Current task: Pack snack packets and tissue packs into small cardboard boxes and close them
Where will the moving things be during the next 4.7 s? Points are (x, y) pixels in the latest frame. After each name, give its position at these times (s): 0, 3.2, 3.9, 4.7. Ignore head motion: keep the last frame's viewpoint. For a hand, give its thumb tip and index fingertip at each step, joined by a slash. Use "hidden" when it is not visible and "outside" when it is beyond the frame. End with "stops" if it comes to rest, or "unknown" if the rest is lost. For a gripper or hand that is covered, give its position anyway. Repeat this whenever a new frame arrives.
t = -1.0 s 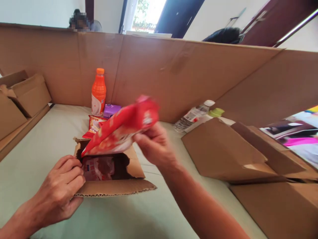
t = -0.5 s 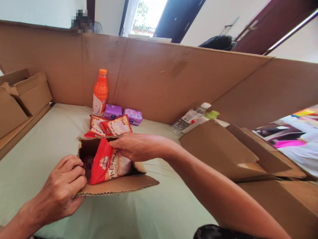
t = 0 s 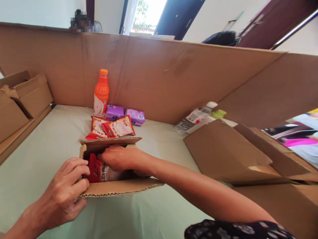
small cardboard box: (117, 169) (278, 217) stops
small cardboard box: (10, 118) outside (120, 168) (120, 172)
red snack packet: (119, 127) (119, 127) (119, 127) (137, 122)
left hand: (82, 185)/(88, 190) outside (98, 176)/(112, 173) (86, 189)/(91, 192)
right hand: (110, 163)/(105, 165) (122, 195)/(117, 192) (156, 192)/(152, 174) (147, 123)/(142, 124)

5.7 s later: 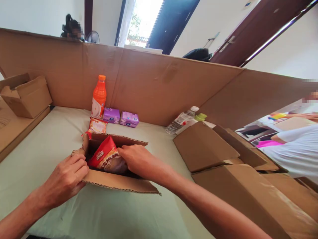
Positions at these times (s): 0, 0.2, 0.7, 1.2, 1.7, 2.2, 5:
small cardboard box: (117, 165) (120, 171) (121, 162) (126, 157) (120, 162) (146, 153) (189, 144)
red snack packet: (108, 158) (106, 165) (115, 167) (115, 167) hidden hidden hidden
small cardboard box: (27, 96) (27, 96) (27, 96) (27, 96) (27, 96) hidden (92, 169)
red snack packet: (97, 126) (97, 126) (97, 126) (97, 126) (97, 126) (97, 126) (114, 134)
left hand: (85, 172)/(87, 175) (87, 173)/(89, 177) (84, 170)/(88, 158) (90, 167)/(94, 147) (89, 168)/(100, 157) (117, 149)/(130, 143) (54, 175)/(73, 178)
right hand: (128, 159)/(121, 160) (121, 162)/(118, 165) (134, 162)/(129, 159) (144, 148)/(136, 139) (141, 185)/(141, 160) (166, 175)/(166, 156) (118, 136)/(117, 133)

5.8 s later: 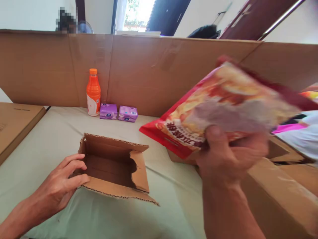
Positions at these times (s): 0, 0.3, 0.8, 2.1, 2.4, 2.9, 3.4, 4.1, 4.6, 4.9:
small cardboard box: (114, 167) (114, 174) (111, 170) (111, 162) (114, 162) (110, 159) (214, 196) (263, 198) (273, 197) (275, 197)
red snack packet: (224, 110) (114, 145) (103, 159) (110, 163) stops
left hand: (72, 176)/(88, 183) (75, 174)/(89, 180) (74, 174)/(87, 179) (85, 173)/(87, 152) (87, 161)/(88, 147) (77, 167)/(90, 157) (164, 170)/(184, 172) (178, 190)/(185, 171) (188, 205)/(192, 179) (200, 209)/(199, 181)
right hand: (203, 126)/(212, 119) (123, 153)/(125, 157) (123, 161)/(120, 164) (141, 188)/(132, 167) (151, 167)/(147, 137) (133, 182)/(127, 157) outside/(254, 215) (275, 238)/outside outside outside

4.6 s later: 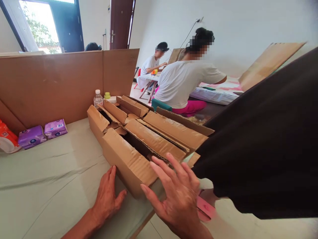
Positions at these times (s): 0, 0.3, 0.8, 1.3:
small cardboard box: (128, 159) (129, 159) (127, 167) (125, 168)
red snack packet: outside outside (125, 153) (127, 148)
left hand: (121, 192)/(115, 167) (126, 189)/(117, 166) (106, 163)/(122, 155) (106, 169)/(119, 162)
right hand: (144, 182)/(148, 163) (138, 197)/(138, 179) (129, 157)/(125, 164) (134, 139)/(129, 138)

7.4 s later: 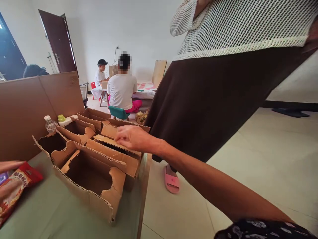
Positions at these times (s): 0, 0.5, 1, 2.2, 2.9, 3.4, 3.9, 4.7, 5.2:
small cardboard box: (115, 154) (116, 157) (110, 157) (120, 155) (90, 196) stops
red snack packet: hidden (103, 152) hidden hidden outside stops
small cardboard box: (89, 181) (89, 181) (89, 181) (89, 181) (89, 181) (89, 181) (89, 181) (89, 181) outside
right hand: (119, 140)/(116, 143) (115, 158)/(116, 159) (108, 155)/(109, 157) (117, 139)/(117, 134) unknown

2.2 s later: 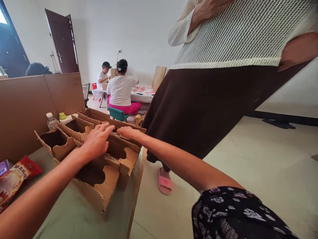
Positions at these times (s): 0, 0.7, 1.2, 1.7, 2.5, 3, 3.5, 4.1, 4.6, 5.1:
small cardboard box: (117, 151) (88, 186) stops
small cardboard box: (93, 179) (93, 179) (93, 179) (93, 179) (93, 179) outside hidden outside outside hidden
left hand: (105, 142)/(111, 130) (105, 142)/(104, 139) outside outside outside outside unknown

